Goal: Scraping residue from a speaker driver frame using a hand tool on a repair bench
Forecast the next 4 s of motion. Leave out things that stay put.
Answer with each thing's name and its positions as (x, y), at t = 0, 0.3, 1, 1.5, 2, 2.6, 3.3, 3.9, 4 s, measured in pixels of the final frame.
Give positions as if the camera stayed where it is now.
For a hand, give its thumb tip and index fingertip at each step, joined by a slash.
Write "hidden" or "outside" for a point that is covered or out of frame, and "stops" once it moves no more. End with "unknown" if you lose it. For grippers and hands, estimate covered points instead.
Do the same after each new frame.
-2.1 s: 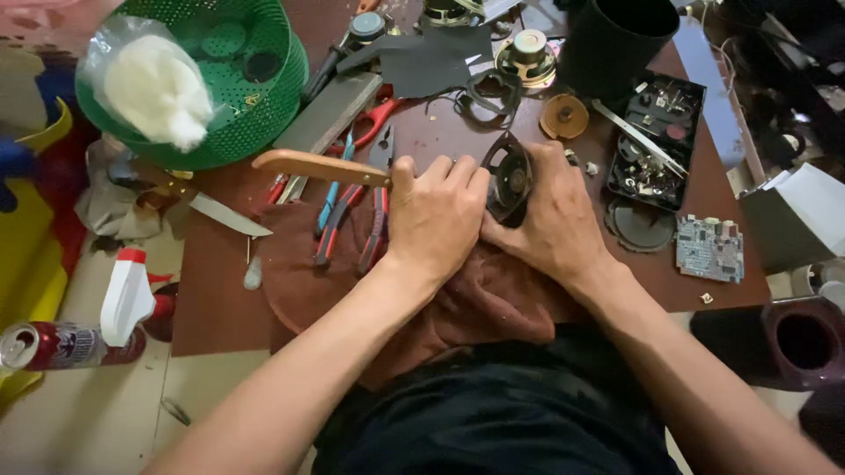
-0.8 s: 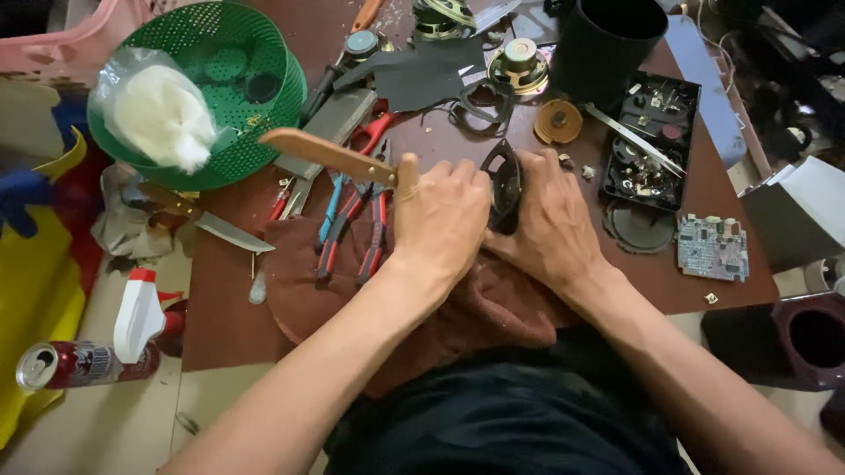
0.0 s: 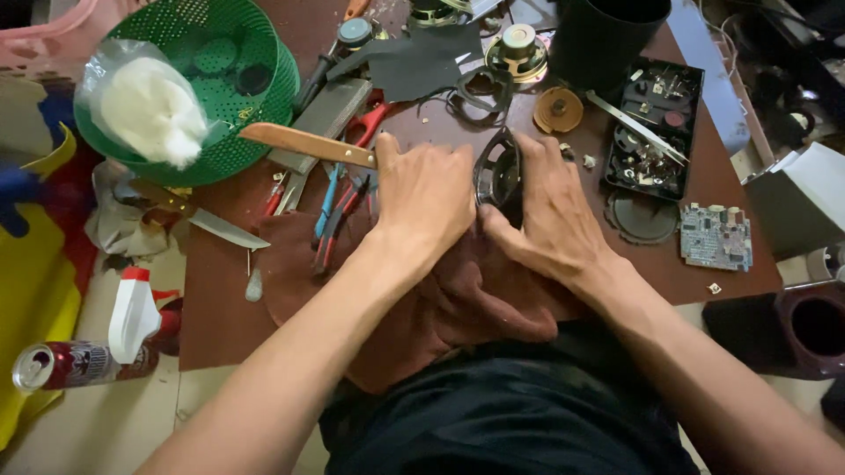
wooden-handled knife: (322, 148) (334, 125) (328, 141) (329, 147) (353, 112) (342, 127) (325, 152) (327, 116) (333, 105)
left hand: (457, 175)/(459, 177) (468, 187)/(465, 172) (467, 190)/(463, 175) (464, 181)/(465, 172) (473, 175)/(476, 180) (472, 182)/(474, 176) (464, 187)/(462, 180) (463, 170)/(468, 170) (467, 170)/(470, 169)

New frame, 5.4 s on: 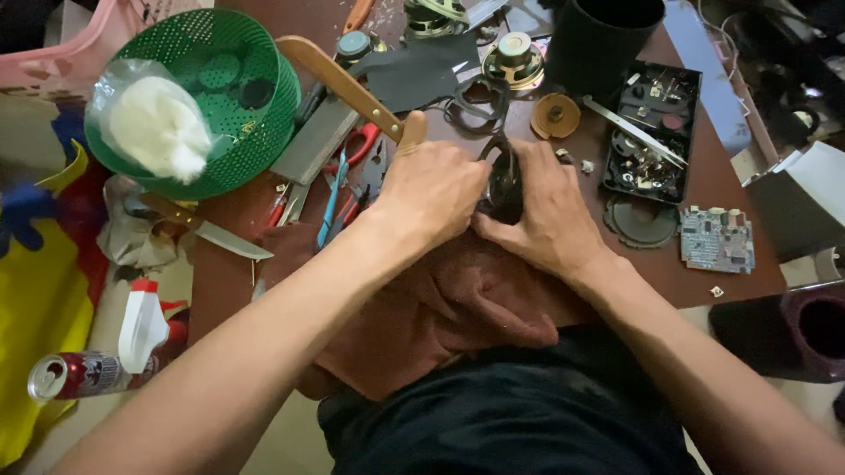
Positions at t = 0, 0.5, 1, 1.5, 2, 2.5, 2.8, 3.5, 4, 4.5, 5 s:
wooden-handled knife: (351, 91) (344, 109) (332, 126) (339, 116) (346, 101) (327, 140) (330, 138) (329, 182) (327, 187) (313, 198) (329, 166)
left hand: (461, 194)/(467, 183) (471, 181)/(474, 175) (457, 187)/(464, 181) (467, 178)/(474, 177) (461, 199)/(468, 185) (468, 194)/(464, 178) (476, 206)/(467, 185) (457, 190)/(459, 181) (448, 197)/(452, 187) (445, 198)/(450, 190) (458, 177)/(467, 185)

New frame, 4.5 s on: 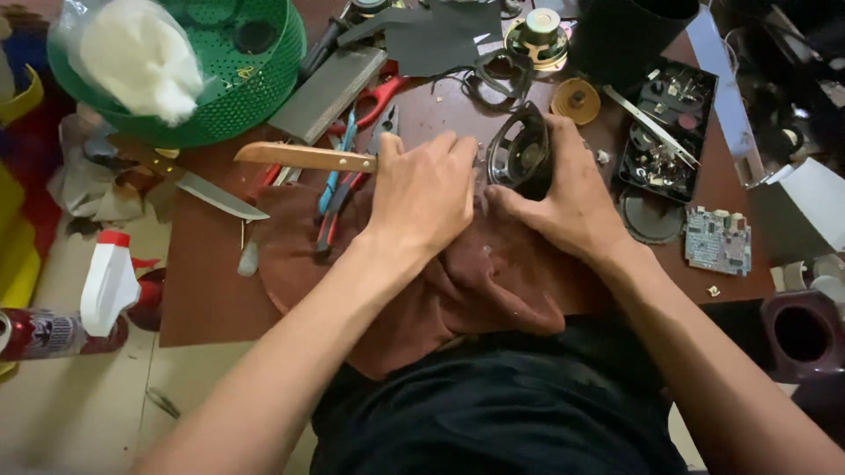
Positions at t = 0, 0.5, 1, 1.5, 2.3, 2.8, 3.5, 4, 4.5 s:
wooden-handled knife: (319, 158) (341, 124) (343, 106) (327, 179) (339, 163) (337, 143) (368, 51) (357, 69) (341, 77)
black speaker driver frame: (519, 152) (526, 153) (526, 152) (526, 165) (532, 165) (527, 148) (537, 144) (539, 139) (525, 142)
left hand: (462, 173)/(468, 166) (478, 153)/(486, 163) (483, 161)/(484, 157) (469, 174)/(467, 177) (478, 151)/(471, 167) (474, 154)/(469, 160) (492, 146)/(483, 154) (479, 146)/(483, 150) (469, 147)/(475, 159)
right hand: (493, 197)/(532, 120) (503, 194)/(531, 122) (499, 193)/(530, 124) (490, 200)/(557, 112) (504, 194)/(544, 147) (518, 166)/(526, 124) (507, 189)/(536, 132) (509, 180)/(542, 126) (501, 186)/(536, 117)

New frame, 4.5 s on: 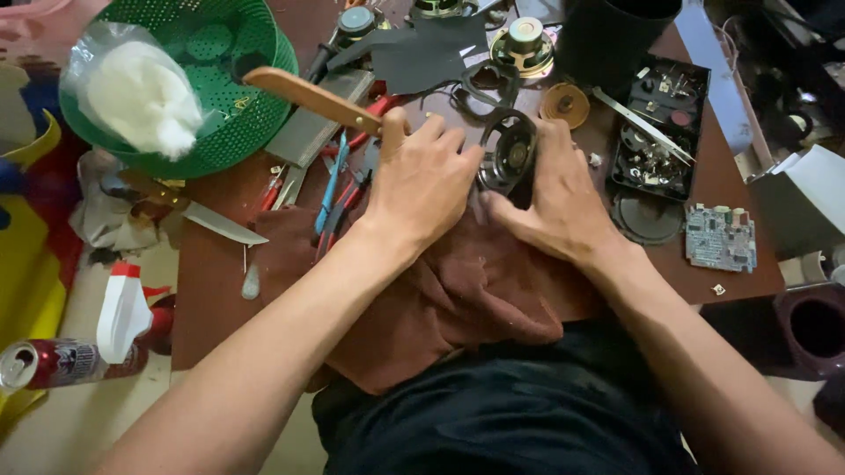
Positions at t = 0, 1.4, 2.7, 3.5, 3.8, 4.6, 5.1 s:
wooden-handled knife: (326, 103) (367, 50) (364, 53) (369, 57) (343, 75) (353, 68) (377, 51)
left hand: (456, 160)/(463, 171) (468, 157)/(469, 168) (461, 162)/(469, 176) (456, 161)/(463, 175) (457, 162)/(470, 171) (469, 156)/(473, 170) (465, 165)/(463, 188)

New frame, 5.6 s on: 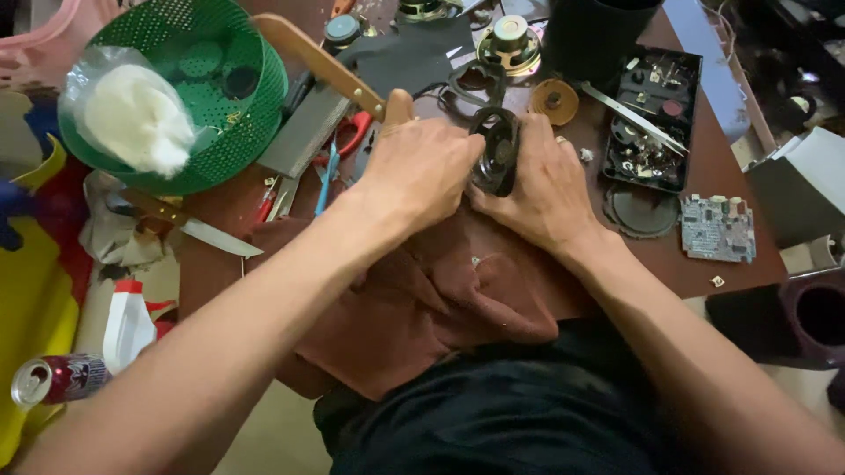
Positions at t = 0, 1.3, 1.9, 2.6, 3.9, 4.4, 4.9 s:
wooden-handled knife: (333, 71) (378, 52) (364, 59) (319, 77) (326, 106) stops
left hand: (447, 162)/(462, 162) (461, 174)/(464, 184) (446, 167)/(455, 182) (439, 169)/(435, 172) (460, 173)/(466, 176) (447, 170)/(454, 166) (454, 173)/(462, 174)
right hand: (466, 195)/(510, 130) (474, 201)/(512, 138) (473, 196)/(513, 130) (474, 194)/(513, 128) (460, 194)/(488, 123) stops

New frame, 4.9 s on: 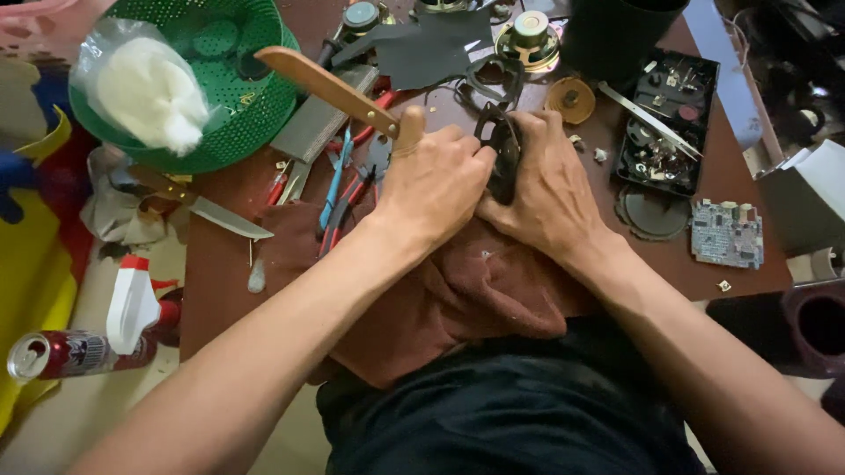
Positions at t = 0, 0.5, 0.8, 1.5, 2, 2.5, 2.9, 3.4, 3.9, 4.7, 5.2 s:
wooden-handled knife: (339, 94) (329, 120) (312, 140) (328, 130) (328, 145) (329, 142) (325, 149) (325, 155) (330, 131) (329, 118) (335, 105)
left hand: (469, 167)/(477, 169) (462, 166)/(471, 165) (455, 167)/(460, 166) (464, 171)/(475, 173) (465, 175)/(474, 172) (465, 176)/(476, 176) (461, 174)/(472, 172) (462, 172)/(474, 169) (469, 166)/(475, 167) (458, 170)/(469, 160) (487, 197)/(470, 170)

